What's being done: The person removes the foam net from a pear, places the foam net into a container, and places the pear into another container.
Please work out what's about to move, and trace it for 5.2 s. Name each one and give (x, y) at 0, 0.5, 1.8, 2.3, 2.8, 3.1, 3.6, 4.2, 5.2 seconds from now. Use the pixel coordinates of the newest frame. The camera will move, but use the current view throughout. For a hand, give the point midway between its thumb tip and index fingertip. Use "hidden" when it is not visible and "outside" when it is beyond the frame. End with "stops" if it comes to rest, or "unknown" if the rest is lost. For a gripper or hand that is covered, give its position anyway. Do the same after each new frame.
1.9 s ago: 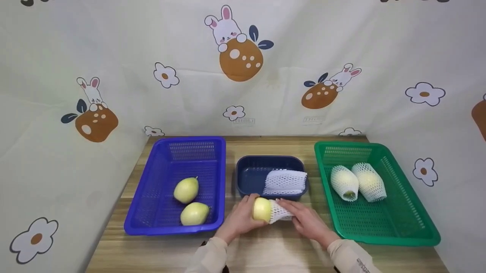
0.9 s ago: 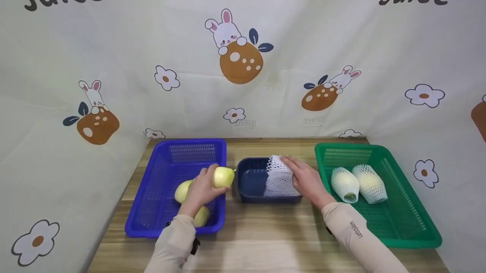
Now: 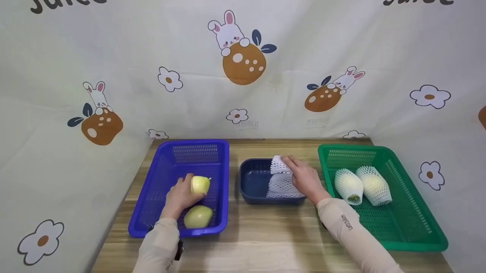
yellow-green pear: (199, 186) (193, 191) (179, 208) (177, 209) stops
white foam net: (283, 166) (280, 171) (288, 184) stops
yellow-green pear: (349, 186) (349, 186) (349, 186) (349, 186) (349, 186) (349, 186) (349, 186) (346, 185) (339, 184)
white foam net: (349, 187) (349, 187) (349, 187) (349, 187) (349, 187) (349, 187) (349, 187) (345, 186) (337, 184)
left hand: (196, 188) (190, 193) (179, 208) (177, 206) (177, 200) (187, 191) (224, 199) (232, 206) (231, 204)
right hand: (285, 166) (278, 172) (272, 191) (276, 186) (289, 167) (319, 160) (346, 175) (343, 181) (337, 186)

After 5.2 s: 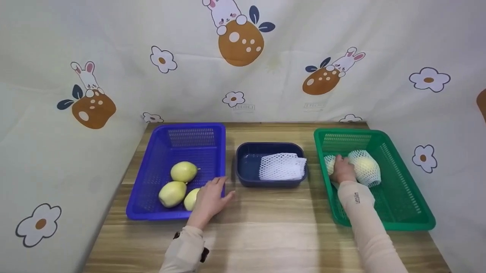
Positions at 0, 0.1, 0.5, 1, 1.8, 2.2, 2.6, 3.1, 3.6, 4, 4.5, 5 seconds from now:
yellow-green pear: (334, 168) (334, 167) (335, 165) (334, 147) (276, 197) (271, 205) stops
white foam net: (333, 168) (332, 168) (335, 166) (334, 149) (274, 197) (269, 206) (269, 208) (273, 207) stops
left hand: (228, 187) (228, 187) (227, 187) (227, 186) (228, 187) (234, 187) (253, 199) (263, 206) (266, 206) (267, 206) (265, 205) (260, 202)
right hand: (332, 169) (331, 169) (332, 165) (330, 147) (272, 199) (268, 207) (268, 209) (269, 209) (270, 211) (272, 211) stops

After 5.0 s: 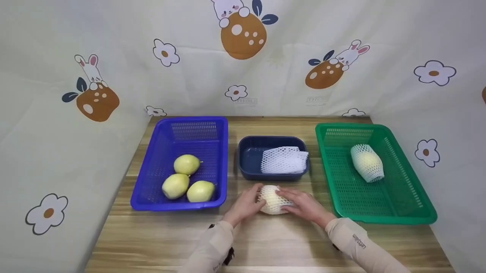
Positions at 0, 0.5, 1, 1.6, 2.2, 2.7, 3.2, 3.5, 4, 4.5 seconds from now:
yellow-green pear: (273, 199) (274, 199) (272, 199) (272, 198) (264, 199) (253, 187) (226, 170) (209, 163) (197, 163) (194, 168)
white foam net: (274, 199) (275, 199) (276, 199) (277, 199) (280, 198) (282, 186) (283, 164) (284, 154) (283, 136) (279, 132)
left hand: (261, 195) (260, 196) (266, 200) (267, 199) (261, 202) (250, 189) (225, 172) (208, 165) (195, 166) (193, 171)
right hand: (276, 203) (276, 203) (276, 203) (280, 200) (286, 197) (287, 186) (290, 166) (290, 156) (288, 138) (284, 134)

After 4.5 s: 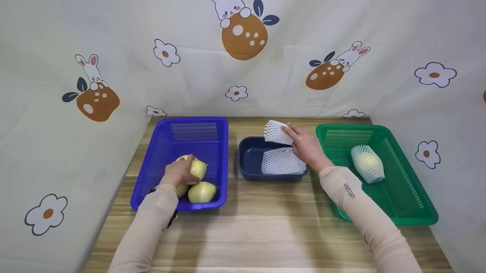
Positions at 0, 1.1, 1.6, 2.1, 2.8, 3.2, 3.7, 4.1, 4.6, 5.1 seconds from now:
white foam net: (279, 133) (282, 150) stops
left hand: (193, 172) (191, 176) (191, 177) (191, 175) (195, 165) (213, 155) (231, 162) (234, 173) stops
right hand: (285, 135) (277, 156) (274, 161) (274, 159) (292, 140) (317, 134) (345, 135) (359, 144) (361, 155) (361, 160)

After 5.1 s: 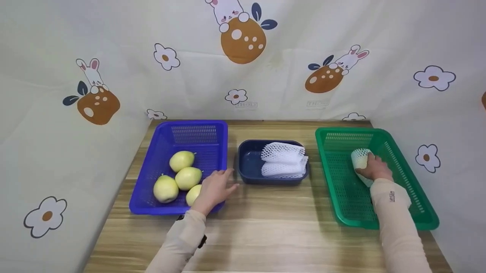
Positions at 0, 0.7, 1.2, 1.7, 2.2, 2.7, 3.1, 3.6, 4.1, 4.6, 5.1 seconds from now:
yellow-green pear: (364, 165) (361, 167) (360, 168) (364, 164) (351, 143) (309, 150) (282, 179) (269, 197) (271, 201) stops
white foam net: (362, 166) (359, 169) (358, 170) (363, 167) (350, 144) (306, 149) (279, 177) (266, 196) (267, 201) (270, 203) (271, 203)
left hand: (233, 180) (232, 180) (233, 180) (232, 181) (232, 181) (232, 181) (232, 181) (236, 183) (250, 196) (260, 206) (258, 201)
right hand: (360, 163) (358, 167) (356, 171) (359, 163) (348, 140) (306, 154) (281, 181) (267, 201) (268, 205) (269, 206) (272, 208)

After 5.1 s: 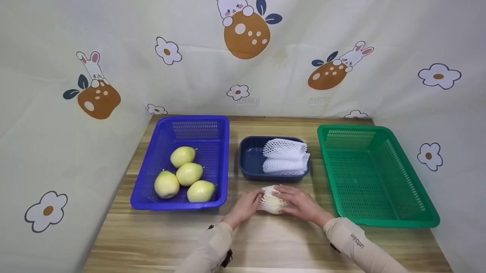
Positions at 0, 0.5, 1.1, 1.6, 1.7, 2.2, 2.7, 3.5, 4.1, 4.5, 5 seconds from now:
yellow-green pear: (274, 199) (273, 200) (275, 199) (274, 200) (273, 200) (272, 200) (271, 200) (267, 200) (261, 195) (250, 185) (227, 167)
white foam net: (273, 199) (274, 201) (277, 200) (278, 200) (278, 200) (277, 200) (277, 200) (281, 201) (282, 195) (277, 184) (275, 154)
left hand: (260, 197) (264, 200) (267, 201) (267, 201) (267, 201) (266, 200) (267, 201) (266, 203) (259, 197) (249, 185) (226, 169)
right hand: (273, 204) (274, 204) (276, 204) (279, 203) (279, 203) (280, 200) (274, 204) (282, 200) (284, 194) (283, 185) (283, 156)

